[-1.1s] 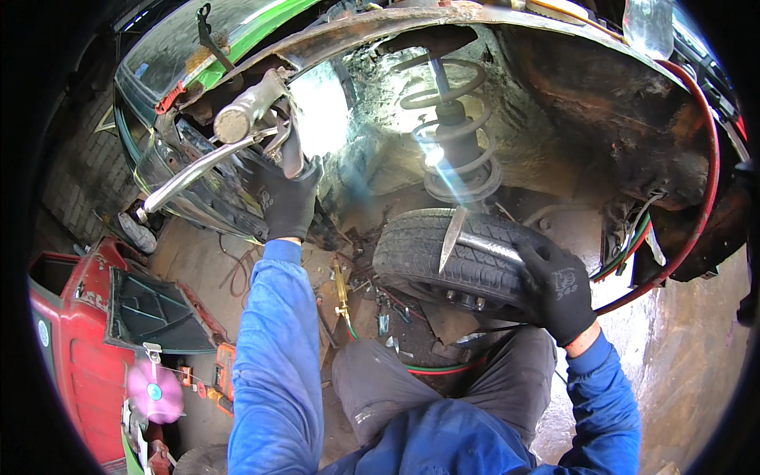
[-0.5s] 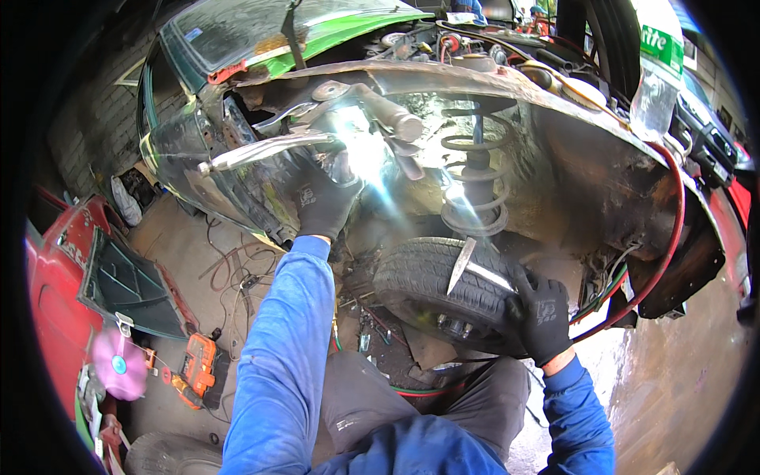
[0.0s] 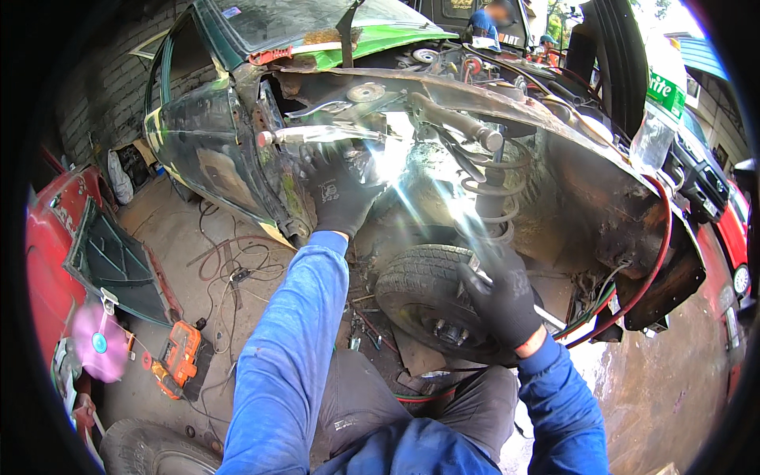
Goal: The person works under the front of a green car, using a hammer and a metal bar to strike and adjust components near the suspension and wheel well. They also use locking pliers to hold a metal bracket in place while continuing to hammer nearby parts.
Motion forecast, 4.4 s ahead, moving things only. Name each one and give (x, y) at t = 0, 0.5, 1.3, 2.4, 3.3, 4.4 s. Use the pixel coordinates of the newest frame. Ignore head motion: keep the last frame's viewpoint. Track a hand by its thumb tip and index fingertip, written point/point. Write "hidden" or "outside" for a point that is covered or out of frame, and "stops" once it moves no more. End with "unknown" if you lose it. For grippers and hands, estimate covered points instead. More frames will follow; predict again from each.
left hand: (381, 180)/(331, 139) (383, 178)/(332, 144) (377, 166)/(339, 130) (379, 162)/(347, 136) (383, 170)/(344, 132) (376, 174)/(344, 139)
right hand: (465, 272)/(473, 234) (457, 231)/(470, 188) (467, 294)/(481, 264) stops

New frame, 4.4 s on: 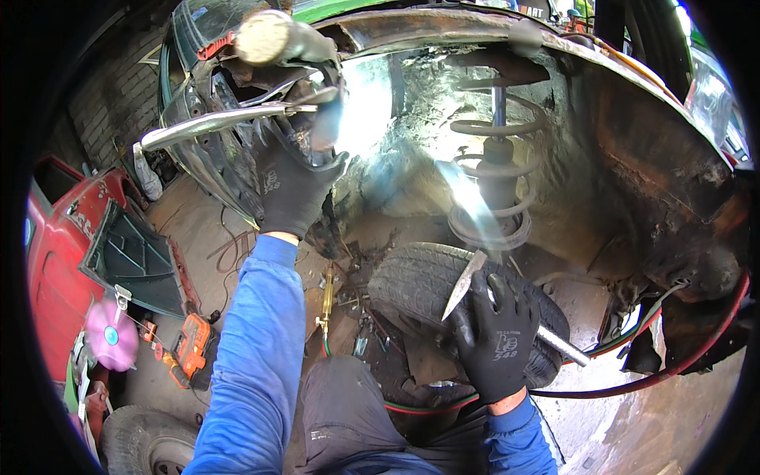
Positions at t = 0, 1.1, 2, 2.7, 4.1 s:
pointed hammer with steel handle: (511, 315) (506, 319) (444, 306) stops
left hand: (345, 159)/(302, 121) (357, 162)/(293, 120) (364, 370)/(335, 331) (266, 385)/(250, 369) (237, 373)/(240, 372)
right hand: (463, 316)/(481, 274) (458, 323)/(478, 279) (352, 147)/(380, 146) (344, 154)/(367, 144) (462, 134)/(456, 131)

